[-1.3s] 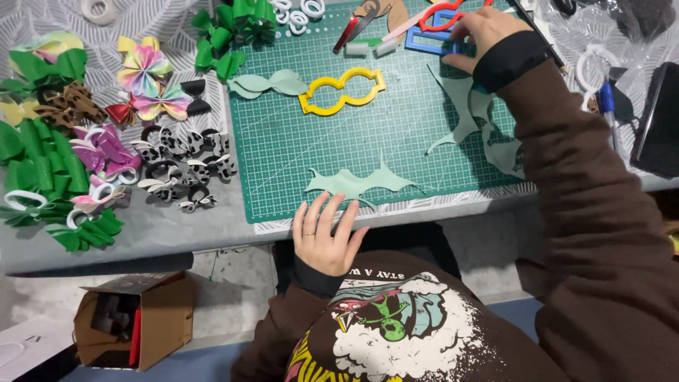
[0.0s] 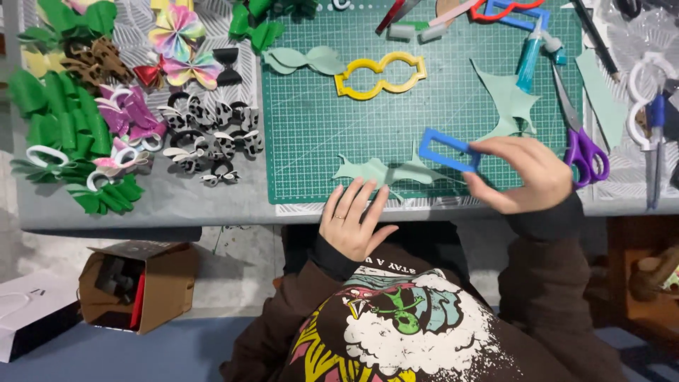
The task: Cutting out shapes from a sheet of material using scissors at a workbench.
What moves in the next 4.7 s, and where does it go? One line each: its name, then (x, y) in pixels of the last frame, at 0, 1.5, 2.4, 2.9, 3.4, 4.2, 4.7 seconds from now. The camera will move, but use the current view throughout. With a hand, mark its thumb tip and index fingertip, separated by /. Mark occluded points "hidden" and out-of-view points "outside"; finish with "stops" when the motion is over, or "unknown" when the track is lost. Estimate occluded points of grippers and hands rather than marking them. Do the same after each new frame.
blue rectangular template: (450, 152) (436, 147) (436, 147) (436, 147) (436, 147) (436, 135) (469, 124)
small dark green strip: (410, 25) (428, 6) outside hidden hidden hidden hidden
left hand: (394, 224)/(385, 189) (384, 212)/(372, 186) (384, 211)/(372, 182) (386, 212)/(373, 182) (385, 214)/(374, 183) (388, 205)/(377, 174) (390, 205)/(378, 173)
right hand: (470, 165)/(483, 138) (444, 16)/(451, 7) outside unknown

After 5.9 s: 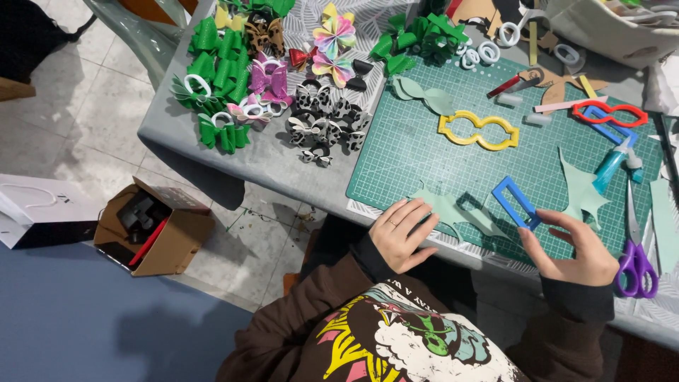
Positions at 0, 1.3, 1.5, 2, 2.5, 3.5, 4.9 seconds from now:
blue rectangular template: (516, 204) (454, 213) (439, 206) (440, 205) (440, 205) (436, 204) (441, 209)
left hand: (433, 247)/(436, 215) (410, 215)/(406, 186) (424, 218)/(422, 185) (426, 216)/(427, 194) (424, 217)/(425, 194) (419, 217)/(421, 193) (424, 223)/(431, 205)
right hand: (523, 227)/(544, 214) (466, 231)/(488, 211) (446, 227)/(466, 208) (447, 227)/(467, 206) (448, 227)/(469, 206) (447, 225)/(466, 207) (450, 231)/(467, 212)

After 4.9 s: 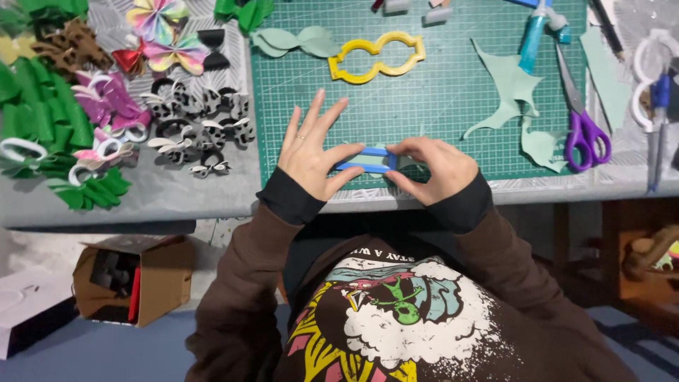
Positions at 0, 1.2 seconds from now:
black pencil: (606, 25) (601, 91)
right hand: (389, 174)/(399, 147) (591, 87)/(613, 77)

